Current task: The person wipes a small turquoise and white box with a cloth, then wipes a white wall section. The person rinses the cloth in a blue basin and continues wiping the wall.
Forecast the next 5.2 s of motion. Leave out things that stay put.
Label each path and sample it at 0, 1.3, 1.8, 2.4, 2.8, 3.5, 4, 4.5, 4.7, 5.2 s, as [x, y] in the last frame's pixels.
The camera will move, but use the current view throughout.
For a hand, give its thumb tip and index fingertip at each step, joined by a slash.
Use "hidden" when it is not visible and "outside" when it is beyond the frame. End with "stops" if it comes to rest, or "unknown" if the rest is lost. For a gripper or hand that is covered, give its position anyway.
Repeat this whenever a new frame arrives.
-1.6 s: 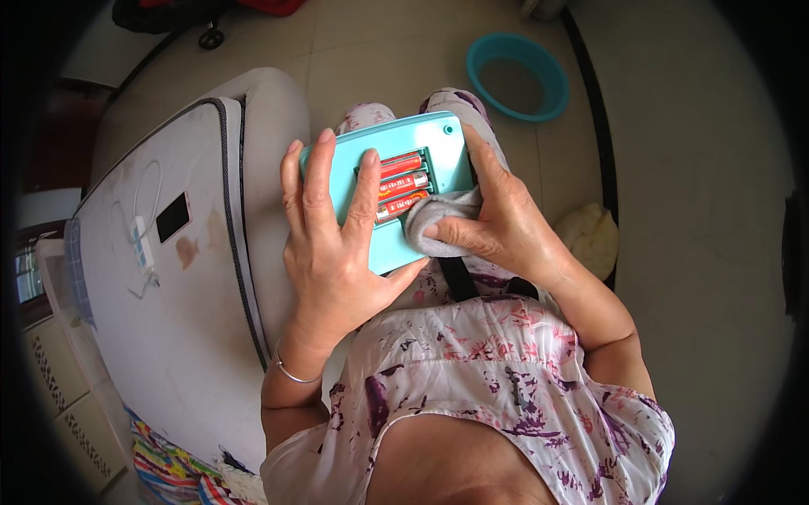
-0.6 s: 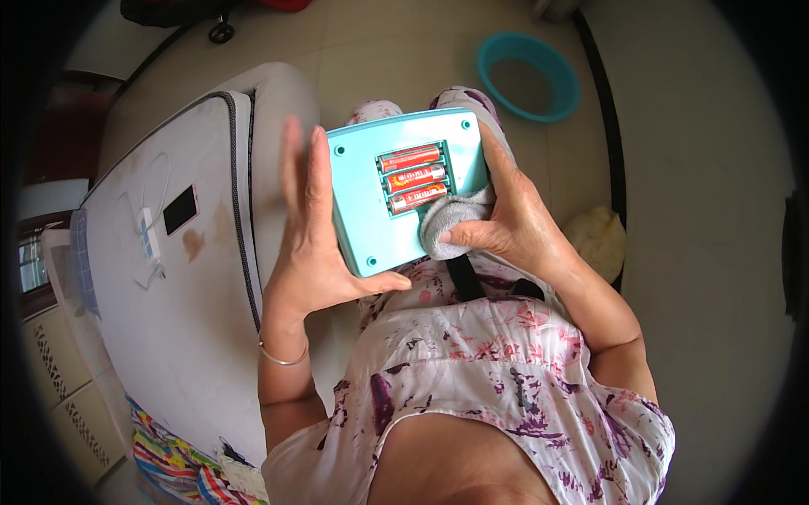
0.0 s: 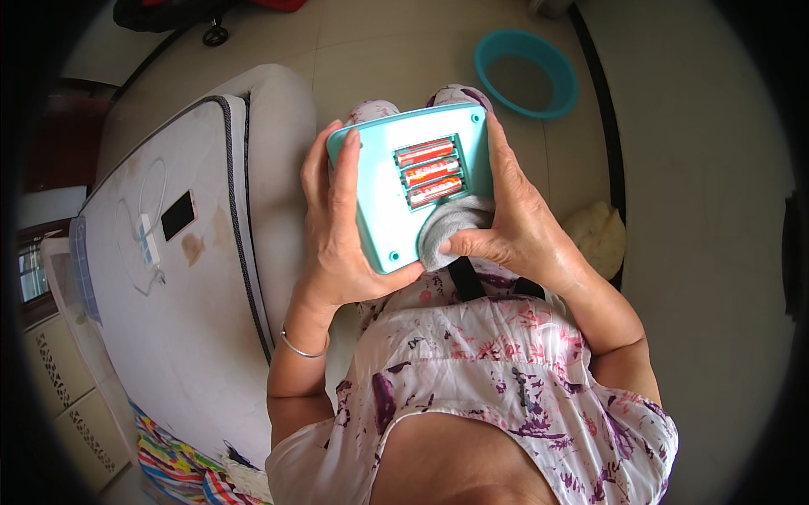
turquoise and white box: [415, 186] [398, 185] [404, 195] [398, 194] [405, 200] [442, 206] [450, 209] [463, 209] stops
gray cloth: [449, 227] [511, 187] [482, 227] [500, 184] [470, 196] [532, 155] [589, 144] [526, 217] [523, 206] [555, 183]
left hand: [422, 249]/[355, 126] [402, 261]/[311, 147] unknown
right hand: [439, 257]/[490, 115] [524, 144]/[496, 142] [471, 239]/[461, 176] [493, 172]/[471, 177] [458, 205]/[461, 131] [531, 140]/[501, 139] [634, 114]/[587, 100] [506, 230]/[503, 169] [521, 217]/[509, 165] [580, 190]/[531, 138]

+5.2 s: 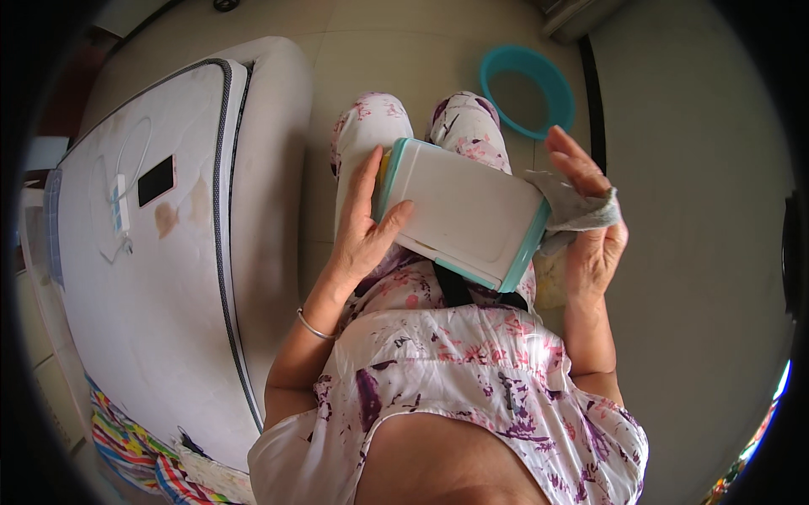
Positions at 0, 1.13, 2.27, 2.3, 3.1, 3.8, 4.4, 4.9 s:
turquoise and white box: [460, 215] [465, 216] [470, 205] [471, 205] [491, 203] [482, 205] [486, 204] [471, 201]
gray cloth: [575, 208] [302, 222] [374, 213] [374, 212] [424, 226] [380, 226] [435, 225] [406, 218]
left hand: [412, 204]/[379, 148] [384, 163]/[381, 139] [390, 213]/[383, 179] [390, 212]/[383, 177] [451, 243]/[458, 214] [379, 244]/[392, 207] [463, 261]/[475, 223] [442, 218]/[453, 167]
right hand: [601, 219]/[556, 161] [492, 250]/[521, 156] [524, 189]/[522, 170] [526, 188]/[524, 170] [550, 173]/[538, 157] [545, 176]/[533, 160] [536, 176]/[527, 162] [526, 153]/[517, 145]

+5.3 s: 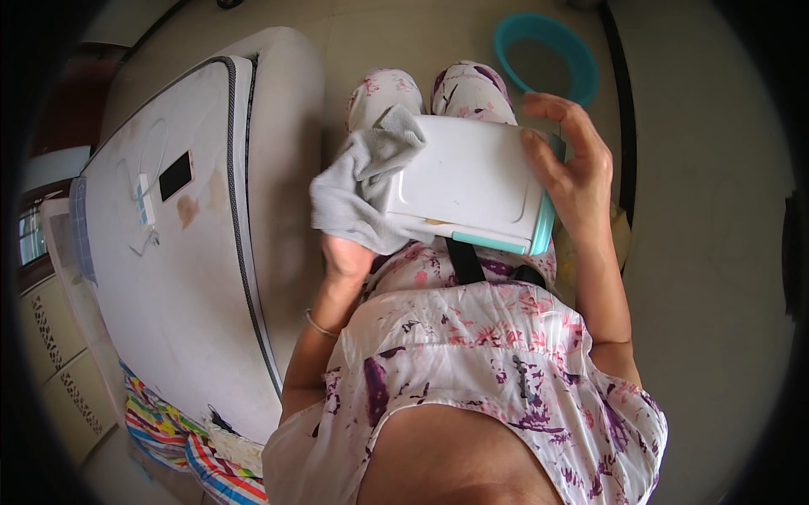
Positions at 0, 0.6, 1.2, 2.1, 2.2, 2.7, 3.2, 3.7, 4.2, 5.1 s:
turquoise and white box: [470, 182] [475, 166] [499, 156] [486, 174] [478, 175] [469, 174] [480, 156] [485, 174] [481, 184] [476, 187]
gray cloth: [364, 183] [388, 171] [411, 146] [393, 154] [384, 162] [322, 190] [388, 158] [428, 167] [420, 194] [425, 173]
left hand: [339, 190]/[364, 149] [344, 182]/[379, 147] [396, 146]/[421, 107] [378, 165]/[398, 130] [356, 184]/[369, 145] [355, 186]/[350, 134] [417, 161]/[426, 118] [467, 187]/[474, 134] [455, 234]/[465, 180] [440, 180]/[412, 96]
right hand: [523, 139]/[529, 118] [473, 220]/[480, 211] [513, 181]/[519, 174] [523, 151]/[542, 112] [513, 150]/[528, 116] [517, 146]/[526, 118] [521, 118]/[526, 104] [520, 128]/[523, 116] [518, 139]/[517, 128] [515, 155]/[516, 137]

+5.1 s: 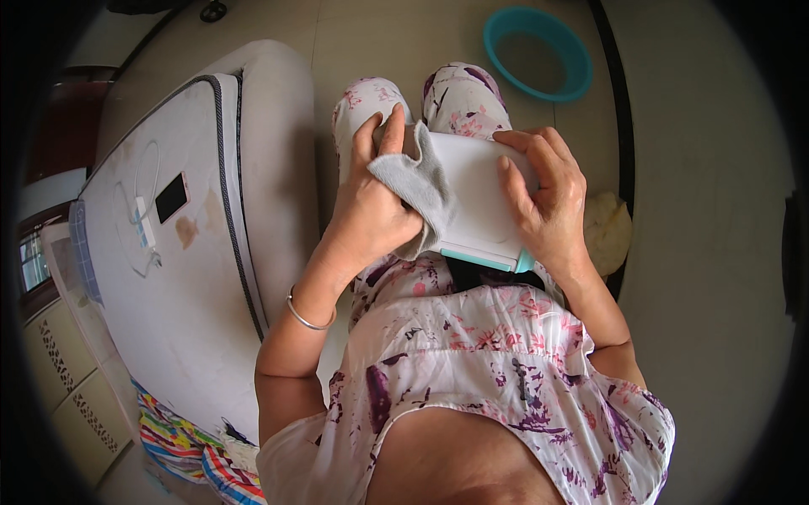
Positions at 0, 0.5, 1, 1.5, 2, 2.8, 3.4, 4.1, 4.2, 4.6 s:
gray cloth: [416, 187] [425, 197] [416, 193] [409, 192] [387, 191] [345, 171] [373, 175] [380, 178] [376, 173] [378, 206]
left hand: [432, 192]/[397, 109] [443, 222]/[424, 134] [421, 220]/[390, 118] [414, 219]/[371, 117] [400, 191]/[367, 126] [332, 159]/[359, 132] [384, 172]/[380, 131] [392, 185]/[395, 140] [387, 172]/[394, 147] [396, 226]/[378, 146]
right hand: [507, 163]/[507, 145] [505, 171]/[504, 150] [506, 168]/[505, 147] [509, 169]/[506, 145] [509, 173]/[509, 146] [528, 170]/[520, 148] [518, 179]/[513, 149] [529, 182]/[522, 156] [522, 185]/[513, 157] [524, 182]/[514, 157]

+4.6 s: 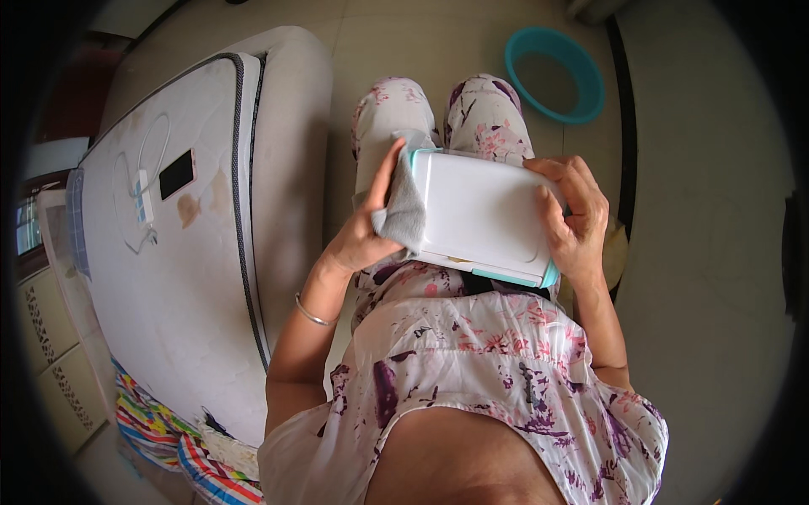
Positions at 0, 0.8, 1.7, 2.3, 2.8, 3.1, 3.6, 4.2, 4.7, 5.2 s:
turquoise and white box: [480, 216] [479, 214] [476, 183] [479, 191] [490, 191] [480, 193] [478, 196] [487, 190] [495, 193] [480, 189]
gray cloth: [402, 202] [407, 198] [380, 206] [378, 205] [451, 185] [432, 202] [388, 185] [438, 199] [442, 175] [375, 176]
left hand: [418, 224]/[407, 144] [427, 216]/[402, 143] [384, 194]/[384, 154] [393, 195]/[381, 149] [495, 270]/[527, 211] [431, 187]/[426, 127] [380, 153]/[391, 117] [462, 188]/[448, 136] [487, 231]/[522, 151] [360, 153]/[378, 132]
right hand: [544, 194]/[536, 170] [546, 187]/[537, 168] [521, 224]/[525, 186] [525, 276]/[555, 178] [525, 277]/[549, 191] [527, 276]/[545, 189] [590, 200]/[567, 149] [552, 215]/[551, 200] [539, 229]/[543, 212] [555, 220]/[569, 181]

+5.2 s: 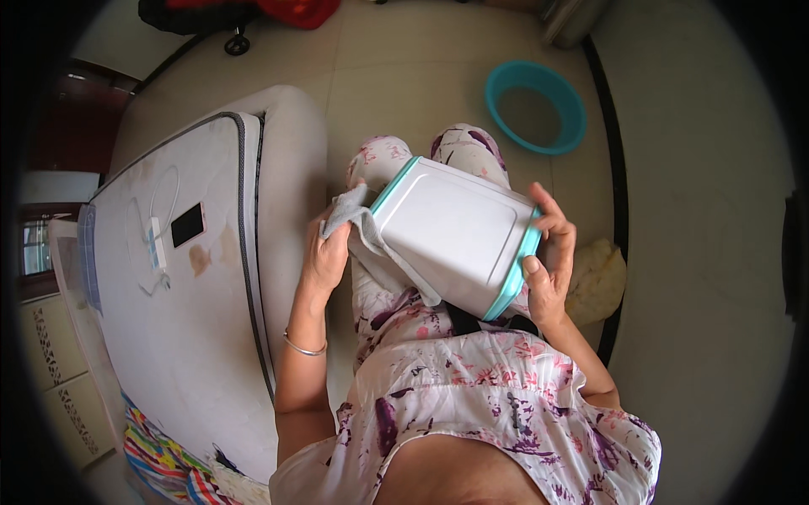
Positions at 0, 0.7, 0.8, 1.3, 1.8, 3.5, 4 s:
turquoise and white box: [453, 236] [454, 221] [456, 229] [455, 227] [455, 224] [468, 224] [469, 245]
gray cloth: [364, 231] [357, 225] [357, 224] [319, 203] [454, 217] [422, 195] [445, 222]
left hand: [349, 212]/[364, 190] [352, 212]/[375, 178] [355, 216]/[376, 181] [300, 214]/[335, 182] [497, 306]/[524, 256] [481, 268]/[488, 204] [428, 247]/[473, 226]
right hand: [523, 256]/[534, 218] [541, 246]/[528, 198] [538, 255]/[527, 212] [530, 245]/[524, 205] [535, 235]/[523, 204] [516, 232]/[512, 199] [519, 250]/[509, 213]

